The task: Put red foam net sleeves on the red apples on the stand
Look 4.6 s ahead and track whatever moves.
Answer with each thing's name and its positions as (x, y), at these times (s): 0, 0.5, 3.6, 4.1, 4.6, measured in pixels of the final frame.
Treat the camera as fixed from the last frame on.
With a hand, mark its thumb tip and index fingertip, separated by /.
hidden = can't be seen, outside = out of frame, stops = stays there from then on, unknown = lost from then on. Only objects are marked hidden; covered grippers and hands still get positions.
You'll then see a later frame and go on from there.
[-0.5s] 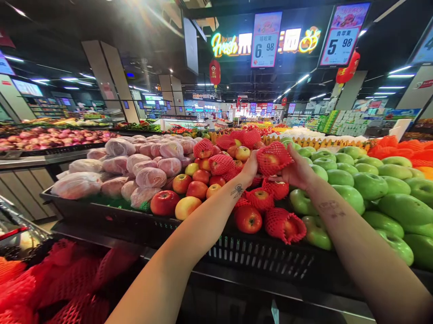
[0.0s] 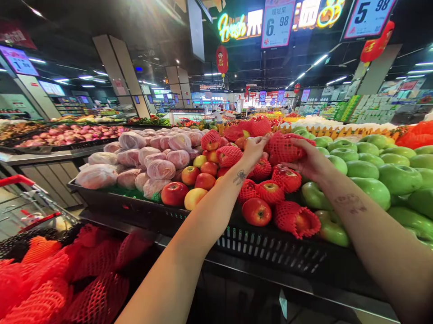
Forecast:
red apple: (284, 149) (290, 150) (230, 198) (230, 198) hidden
red foam net sleeve: (287, 148) (291, 148) (232, 203) stops
red foam net sleeve: hidden hidden (22, 318) (21, 319) (293, 150)
right hand: (287, 142)/(284, 141) (293, 131)/(283, 140) unknown

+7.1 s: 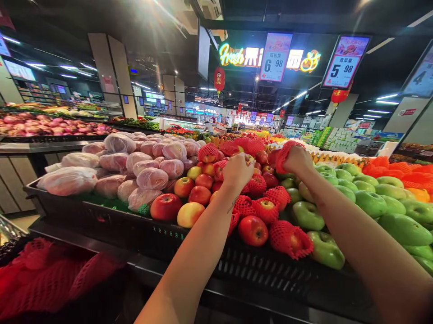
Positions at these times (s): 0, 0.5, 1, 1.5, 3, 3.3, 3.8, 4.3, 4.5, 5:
red apple: hidden (274, 173) (270, 172) (264, 166) (275, 178) (278, 175) (278, 171) (287, 167) (313, 157) (302, 162)
red foam net sleeve: (287, 157) (289, 178) (284, 173) (275, 160) (275, 175) (278, 175) (276, 173) (288, 170) (316, 157) (309, 162)
left hand: (254, 161)/(250, 162) (281, 155)/(279, 162) (286, 185)/(274, 163) (272, 159)/(268, 154) (283, 158)/(277, 169) (274, 162)/(266, 158) (269, 153)/(264, 152) (268, 161)/(271, 164) (266, 178)/(267, 179) unknown
right hand: (277, 164)/(284, 160) (264, 188)/(269, 161) (261, 186)/(266, 164) (305, 154)/(302, 159) (278, 167)/(267, 167) (280, 162)/(269, 161) (275, 181)/(267, 167) (285, 167)/(282, 161) (321, 146)/(309, 149) (302, 154)/(298, 156)

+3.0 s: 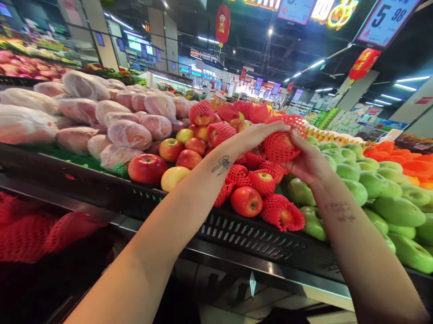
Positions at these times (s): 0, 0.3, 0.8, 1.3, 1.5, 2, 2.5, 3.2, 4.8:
red apple: (281, 146) (284, 144) (285, 138) (297, 133) (327, 127) (305, 132) (278, 146) (296, 135) (251, 148)
red foam net sleeve: (284, 140) (285, 142) (283, 137) (300, 133) (330, 124) (308, 130) (279, 145) (298, 134) (252, 150)
left hand: (297, 120)/(285, 137) (282, 127)/(273, 123) (279, 114)/(272, 114) (274, 126)/(277, 131) (267, 148)/(269, 150) unknown
right hand: (290, 129)/(272, 134) (291, 127)/(276, 128) (283, 147)/(273, 133) (297, 132)/(293, 126) (346, 110)/(327, 116) (319, 121)/(310, 125) (280, 141)/(277, 140) (297, 128)/(299, 126) unknown

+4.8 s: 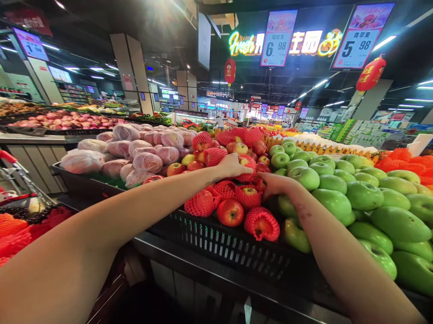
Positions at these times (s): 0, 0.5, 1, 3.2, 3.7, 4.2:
red apple: (244, 167) (240, 175) (243, 176) (238, 175) stops
red foam net sleeve: (246, 168) (241, 176) stops
red foam net sleeve: hidden hidden hidden hidden (72, 210) (215, 121)
left hand: (252, 172)/(240, 163) (229, 183)/(249, 173) (233, 182)/(253, 170) (97, 184)/(97, 181) (66, 205)/(63, 206) (196, 129)/(203, 127)

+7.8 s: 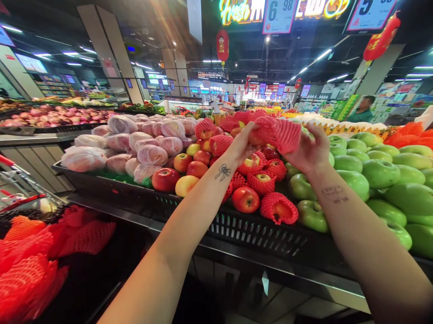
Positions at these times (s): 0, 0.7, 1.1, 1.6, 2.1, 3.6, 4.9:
red-yellow apple: (259, 135) (271, 146) (267, 143) (273, 143) (277, 135) (208, 119) (219, 164)
red foam net sleeve: (280, 134) (279, 141) (269, 139) (275, 141) (277, 137) (211, 118) (222, 165)
left hand: (260, 122)/(261, 129) (270, 127)/(268, 140) (260, 122)/(256, 139) (271, 124)/(259, 136) (268, 125)/(258, 138) (220, 117)/(194, 110) (87, 209)/(82, 209)
right hand: (292, 126)/(283, 127) (275, 134)/(281, 137) (270, 142)/(267, 140) (267, 147)/(271, 141) (281, 130)/(275, 131) (267, 146)/(269, 136) unknown

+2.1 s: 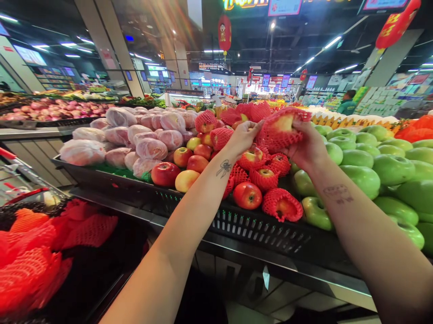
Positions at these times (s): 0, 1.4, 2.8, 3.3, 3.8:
red-yellow apple: (281, 129) (208, 111) (220, 159) stops
red foam net sleeve: (281, 131) (212, 110) (223, 160) stops
red foam net sleeve: (93, 229) (93, 229) (93, 229) (87, 224) (164, 168)
left hand: (272, 117)/(261, 131) (221, 109)/(193, 101) (87, 203)/(82, 203) (91, 218)/(86, 214) (160, 181)/(155, 181)
right hand: (286, 123)/(279, 123) (271, 140)/(273, 129) unknown

